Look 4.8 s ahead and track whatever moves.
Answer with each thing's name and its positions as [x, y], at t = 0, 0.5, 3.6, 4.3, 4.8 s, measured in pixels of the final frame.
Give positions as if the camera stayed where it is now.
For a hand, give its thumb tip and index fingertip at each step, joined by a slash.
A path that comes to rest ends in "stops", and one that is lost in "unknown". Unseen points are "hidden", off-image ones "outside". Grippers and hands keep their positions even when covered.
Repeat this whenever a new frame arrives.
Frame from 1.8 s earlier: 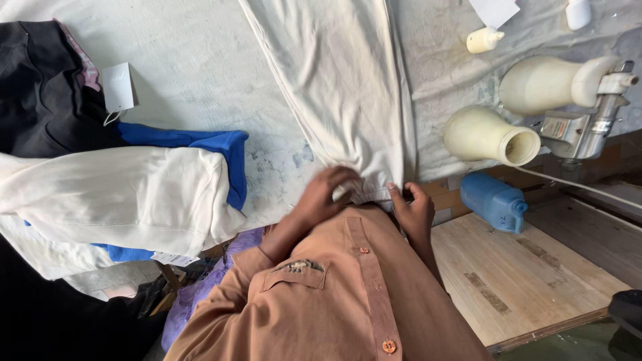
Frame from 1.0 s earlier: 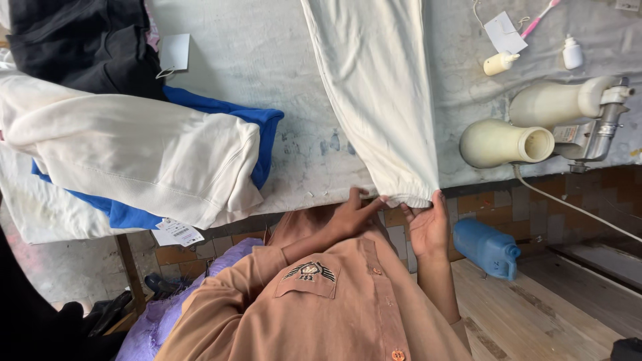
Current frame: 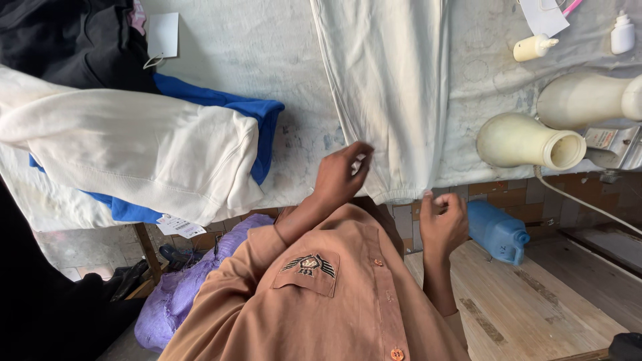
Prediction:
cream sweatpants: [386, 85] [381, 64] [394, 62] [401, 76] [382, 39]
left hand: [370, 163]/[368, 154] [242, 2]/outside unknown
right hand: [426, 193]/[435, 203] [387, 160]/[421, 136] [461, 164]/[450, 158] [468, 177]/[458, 170] [456, 180]/[441, 169]

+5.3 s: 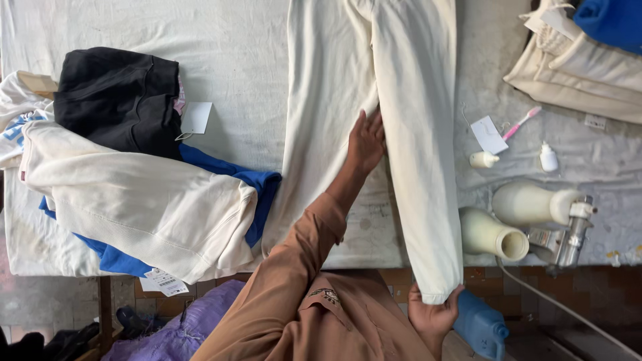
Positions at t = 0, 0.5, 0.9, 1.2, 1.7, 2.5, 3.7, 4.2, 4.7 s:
cream sweatpants: [376, 90] [381, 75] [374, 95] [377, 99] [378, 103] [377, 101] [378, 94] [377, 97] [376, 101]
left hand: [365, 111]/[384, 109] [323, 110]/[307, 83] [355, 173]/[358, 163] [325, 85]/[305, 76] [326, 117]/[310, 93] [326, 120]/[312, 98] [359, 16]/outside unknown
right hand: [464, 287]/[449, 270] [394, 279]/[397, 287] [377, 102]/[367, 104] [382, 109]/[379, 111] [365, 128]/[362, 112] [372, 126]/[388, 106] [380, 123]/[412, 117] unknown

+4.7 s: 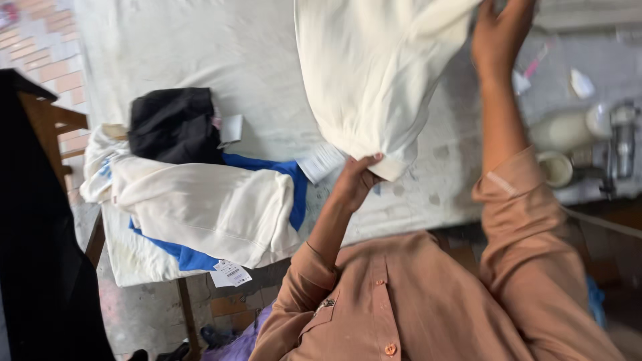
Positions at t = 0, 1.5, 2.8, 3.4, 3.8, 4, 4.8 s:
cream sweatpants: [376, 70] [398, 61] [399, 145] [412, 150] [417, 147] [416, 141] [412, 142]
open cream plastic jar: [552, 168] [495, 176] hidden hidden hidden hidden hidden
left hand: [378, 149]/[383, 137] [459, 64]/[472, 70] [408, 217]/[398, 209] [501, 208]/[465, 159] [475, 194]/[448, 160] [474, 195]/[451, 161] [478, 196]/[462, 163]

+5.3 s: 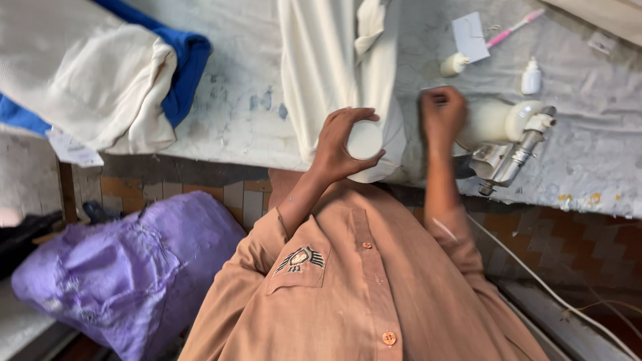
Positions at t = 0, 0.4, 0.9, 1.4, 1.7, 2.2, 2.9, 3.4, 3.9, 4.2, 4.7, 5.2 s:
cream sweatpants: [339, 70] [338, 59] [335, 52] [343, 49] [343, 63] [343, 17] outside outside outside outside outside [343, 0]
spray gun with plastic tank: [510, 138] [510, 138] [510, 138] [510, 138] [510, 138] [501, 133] [412, 226] [386, 227] [386, 225] [383, 228] [386, 224] [386, 223]
left hand: [380, 151]/[372, 111] [373, 160]/[365, 113] [363, 156]/[371, 102] [378, 154]/[382, 113] [376, 146]/[382, 108] [378, 116]/[392, 77] [370, 111]/[380, 65] [370, 107]/[380, 61] stops
right hand: [430, 92]/[433, 93] [414, 124]/[421, 119] [334, 176]/[394, 121] [330, 170]/[380, 126] [438, 179]/[477, 189] [471, 133]/[491, 129] [391, 232]/[401, 227] [364, 230]/[379, 222] [361, 232]/[375, 231] stops

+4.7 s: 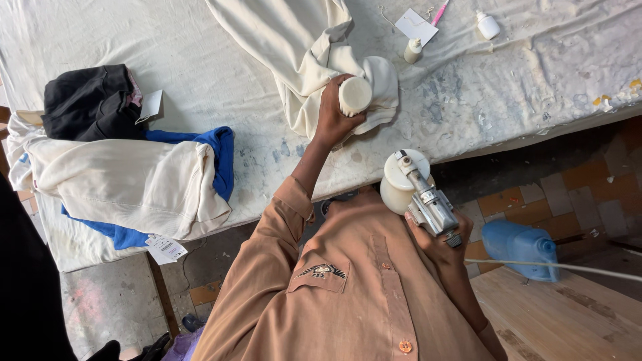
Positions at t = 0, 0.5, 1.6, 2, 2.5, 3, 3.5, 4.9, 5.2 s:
cream sweatpants: [301, 50] [306, 55] [305, 53] [306, 55] [302, 42] [291, 39] [299, 44] [291, 46] [297, 66]
open cream plastic jar: hidden hidden hidden hidden hidden hidden hidden [379, 126] [409, 128]
spray gun with plastic tank: [418, 193] [421, 195] [416, 196] [418, 196] [485, 145] [507, 65] stops
left hand: [364, 115]/[351, 78] [365, 114]/[351, 77] [364, 113]/[350, 76] [364, 112]/[350, 75] [366, 116]/[352, 79] [365, 121]/[345, 86] [373, 151]/[326, 110] [301, 126]/[285, 80] [312, 133]/[307, 109]
right hand: [408, 214]/[420, 210] [412, 218]/[425, 214] [409, 216]/[425, 210] [412, 219]/[424, 214] [464, 159]/[475, 160] [486, 84]/[512, 81] [493, 124]/[529, 123] [376, 126]/[411, 88] [399, 126]/[441, 93]

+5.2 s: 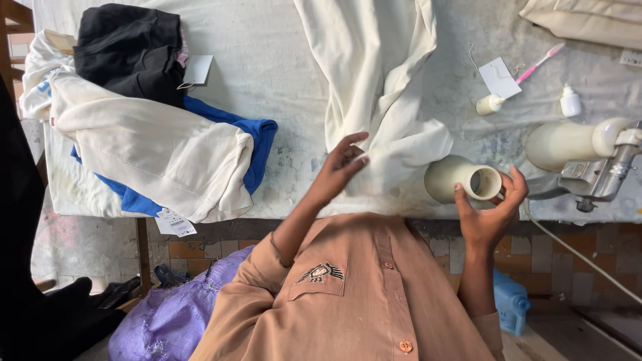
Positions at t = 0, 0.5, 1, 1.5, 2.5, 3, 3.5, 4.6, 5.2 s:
cream sweatpants: [373, 85] [375, 94] [330, 73] [316, 88] [305, 91] [309, 49] outside [338, 107] [340, 117]
left hand: [365, 160]/[366, 131] [384, 178]/[381, 135] [344, 180]/[345, 142] [357, 201]/[355, 177] [327, 180]/[329, 151] unknown
right hand: [455, 182]/[513, 167] [392, 167]/[398, 154] [414, 126]/[399, 133] [388, 158]/[379, 159] [345, 191]/[352, 145] unknown

